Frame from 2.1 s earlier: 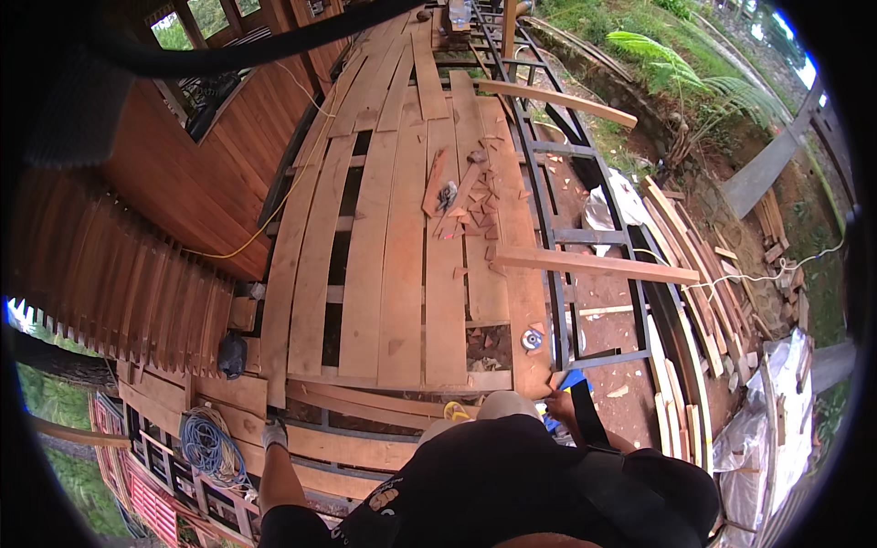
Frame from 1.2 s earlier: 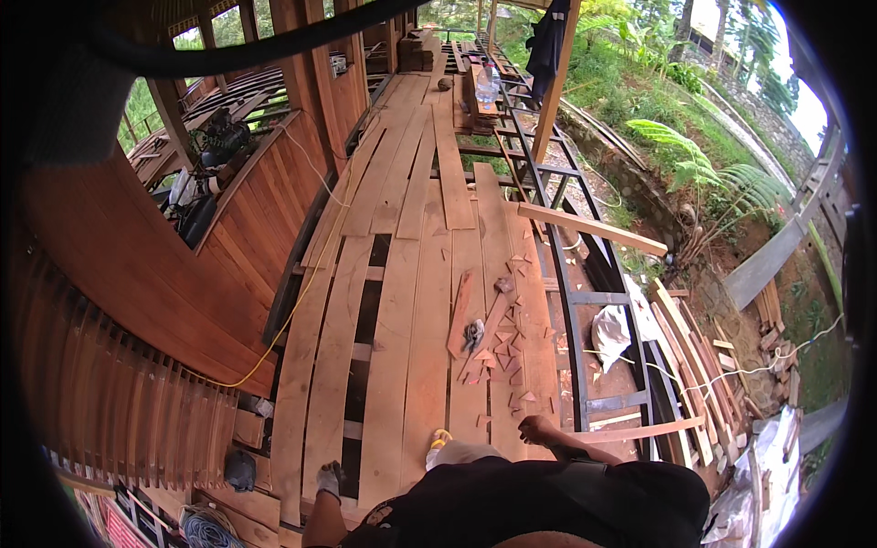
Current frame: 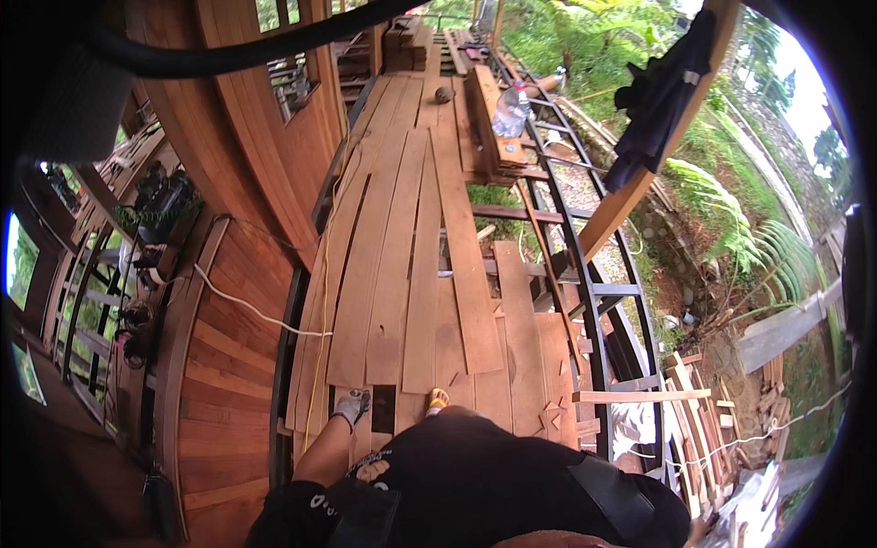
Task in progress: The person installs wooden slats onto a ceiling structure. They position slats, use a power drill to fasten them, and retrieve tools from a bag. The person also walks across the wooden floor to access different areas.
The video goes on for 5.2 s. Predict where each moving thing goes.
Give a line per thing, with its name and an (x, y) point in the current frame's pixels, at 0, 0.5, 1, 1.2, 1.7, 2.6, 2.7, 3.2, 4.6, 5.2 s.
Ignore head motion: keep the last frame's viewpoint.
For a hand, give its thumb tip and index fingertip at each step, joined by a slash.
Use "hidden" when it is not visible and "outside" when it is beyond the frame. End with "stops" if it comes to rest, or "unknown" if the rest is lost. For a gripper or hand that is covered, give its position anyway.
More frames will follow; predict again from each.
left hand: (364, 393)/(364, 401) (332, 354)/(330, 360) (339, 161)/(339, 162) (355, 174)/(355, 180) (340, 133)/(337, 137) (347, 88)/(346, 93) (346, 80)/(346, 85) (320, 66)/(322, 67) (283, 57)/(284, 59) (294, 47)/(294, 48)
right hand: (542, 449)/(545, 448) (479, 274)/(480, 276) (478, 242)/(481, 244) (473, 180)/(477, 182) (431, 114)/(433, 117) (400, 57)/(400, 57) (390, 57)/(390, 57) (392, 66)/(394, 66) (346, 52)/(348, 53) (332, 36)/(332, 38)

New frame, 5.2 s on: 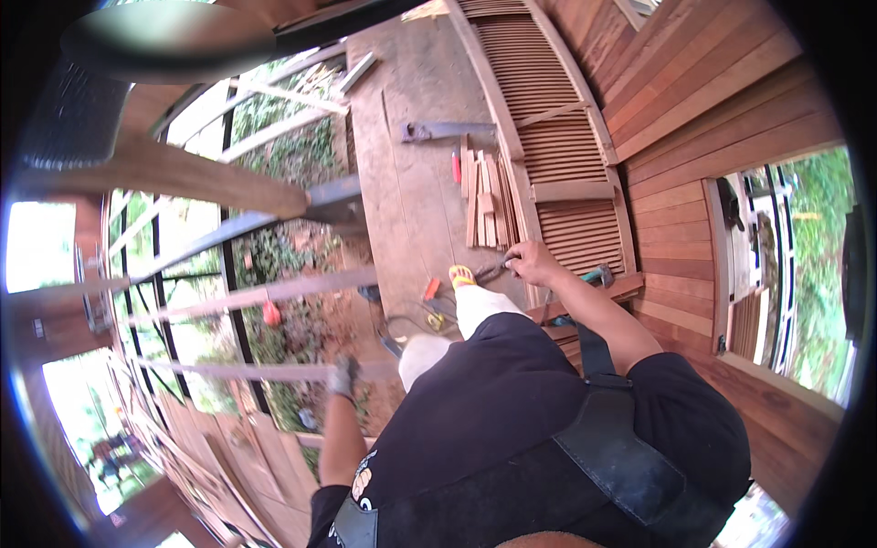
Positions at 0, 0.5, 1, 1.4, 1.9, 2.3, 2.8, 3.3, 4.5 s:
teal corded power drill: (576, 317) (576, 317) (576, 317) (576, 317) (576, 317) (576, 317) (565, 337) (594, 336) (576, 156)
left hand: (330, 339)/(335, 339) (292, 193)/(296, 200) (383, 20)/(388, 21) (445, 43)/(441, 46) (474, 71)/(469, 71) (530, 158)/(536, 150) (533, 168)/(544, 155) (534, 170)/(545, 156) (600, 145)/(618, 133)
right hand: (511, 266)/(512, 265) (525, 316)/(526, 324) (455, 199)/(451, 202) (409, 222)/(406, 226) (456, 269)/(452, 268) (551, 335)/(556, 338) (566, 349)/(564, 348) (582, 358)/(582, 362) (558, 185)/(581, 178)

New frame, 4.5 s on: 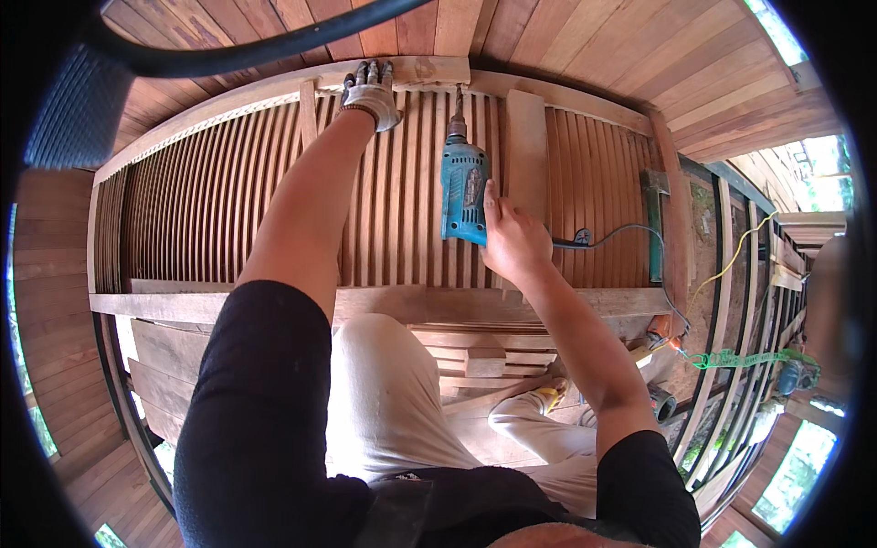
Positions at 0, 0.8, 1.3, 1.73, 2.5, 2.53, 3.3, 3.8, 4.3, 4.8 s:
teal corded power drill: (463, 189) (481, 157) (485, 160) (483, 164) (480, 154) (480, 156) (468, 164) (465, 167) (467, 167) (434, 198)
right hand: (496, 238)/(493, 181) (543, 208)/(525, 156) (540, 220)/(524, 159) (538, 222)/(523, 161) (540, 212)/(529, 152) (542, 215)/(530, 154) (524, 219)/(512, 158) (528, 214)/(512, 156) (529, 211)/(513, 155) (516, 244)/(504, 187)

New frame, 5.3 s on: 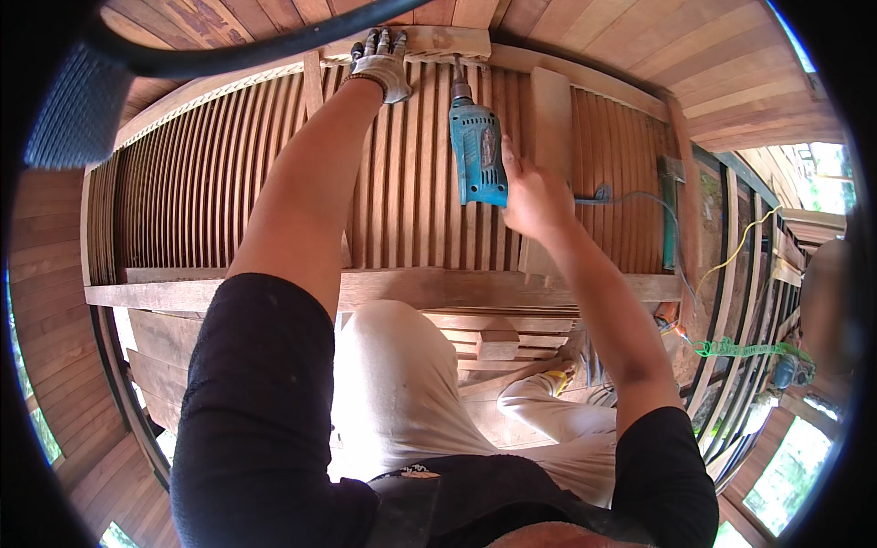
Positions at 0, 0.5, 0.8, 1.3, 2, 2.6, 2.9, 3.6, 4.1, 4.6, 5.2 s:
teal corded power drill: (478, 153) (502, 137) (464, 146) (491, 138) (508, 190) (669, 304) (729, 352) (707, 369) (691, 381) (681, 363) (661, 380)
small wooden block: (497, 345) (497, 345) (497, 345) (497, 345) (497, 345) (497, 345) (497, 339) (596, 277) (583, 278) stops
right hand: (521, 199)/(510, 139) (552, 178)/(530, 121) (506, 202)/(499, 137) (534, 191)/(522, 122) (564, 229)/(542, 165) (661, 367)/(696, 316) (697, 400)/(712, 361) (695, 430)/(701, 390) (690, 443)/(697, 407) (689, 419)/(696, 378) (673, 422)/(685, 371)

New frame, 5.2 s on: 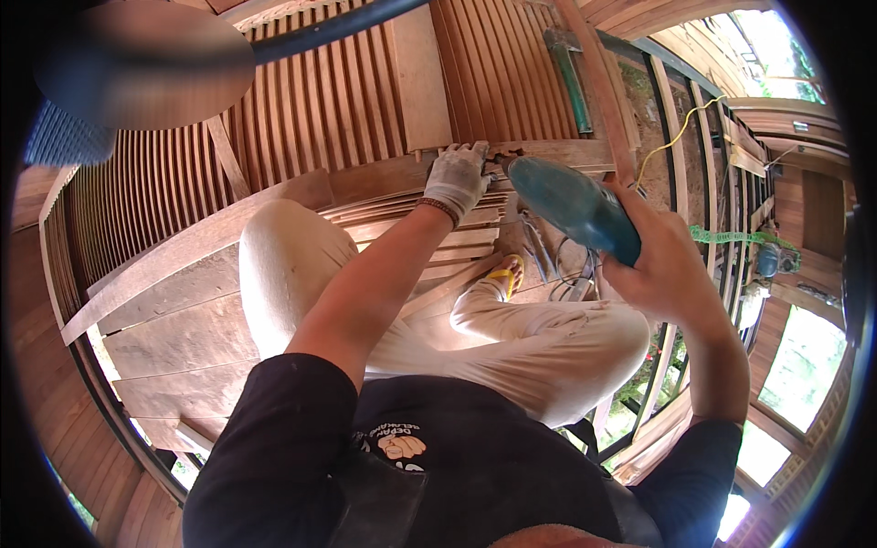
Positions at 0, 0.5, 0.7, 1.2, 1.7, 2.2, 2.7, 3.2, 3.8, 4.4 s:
teal corded power drill: (575, 205) (614, 146) (612, 194) (569, 157) (613, 210) (656, 193) (632, 169) (639, 188) (650, 133) (643, 134)
small wooden block: (492, 160) (501, 152) (507, 156) (501, 152) (515, 157) (513, 151) (524, 150) (521, 149) (528, 151) (529, 153)
left hand: (487, 177)/(482, 145) (496, 177)/(487, 147) (500, 176)/(490, 147) (500, 170)/(492, 142) (502, 175)/(496, 145) (503, 170)/(500, 138) (499, 168)/(504, 142) (497, 162)/(501, 139) (502, 166)/(505, 143) (501, 163)/(510, 139)
right hand: (615, 255)/(603, 188) (651, 185)/(645, 154) (634, 243)/(645, 203) (600, 193)/(596, 117) (633, 252)/(653, 198) (673, 246)/(695, 197) (656, 205)/(666, 152) (659, 220)/(675, 185) (676, 151)/(676, 124) (672, 153)/(669, 119)

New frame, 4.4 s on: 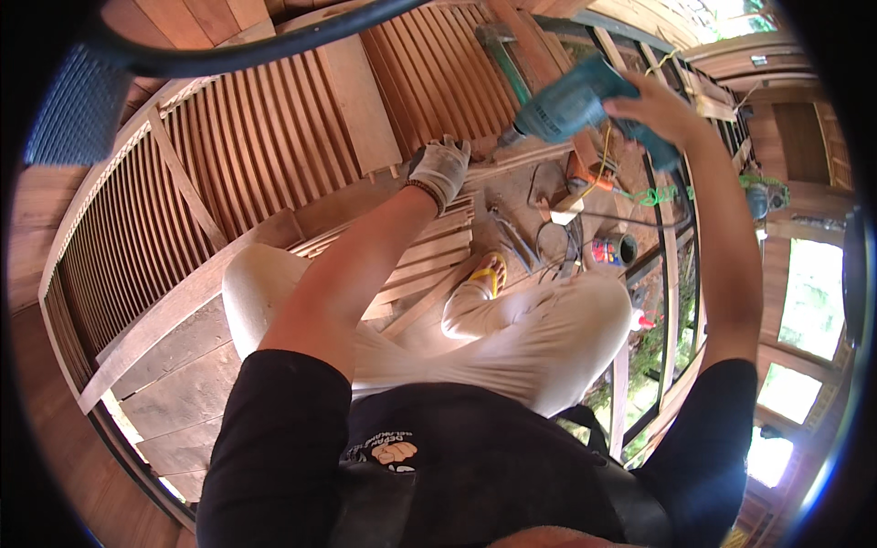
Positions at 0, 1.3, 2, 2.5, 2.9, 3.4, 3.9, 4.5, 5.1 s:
teal corded power drill: (575, 103) (551, 197) (536, 199) (531, 203) (534, 217) (534, 243) (525, 241) (526, 235) (519, 230)
wide wooden board with tenons: (359, 101) (359, 101) (359, 101) (359, 101) (359, 101) (359, 101) (359, 101) (347, 96) (335, 98)
small wooden block: (477, 151) (406, 279) (418, 215) (430, 230) (455, 234) hidden hidden (407, 255) (407, 255)
left hand: (452, 166)/(457, 141) (407, 263)/(396, 264) (430, 234)/(425, 209) (429, 238)/(425, 231) (458, 238)/(452, 233) (426, 253)/(420, 248) (425, 251)/(416, 243) (363, 117)/(317, 83) (385, 144)/(316, 122)
right hand: (608, 113)/(599, 80) (562, 226)/(551, 216) (534, 229)/(524, 222) (528, 233)/(515, 227) (533, 245)/(516, 242) (530, 267)/(514, 262) (519, 257)/(510, 268) (538, 244)/(549, 246) (361, 112)/(372, 93)

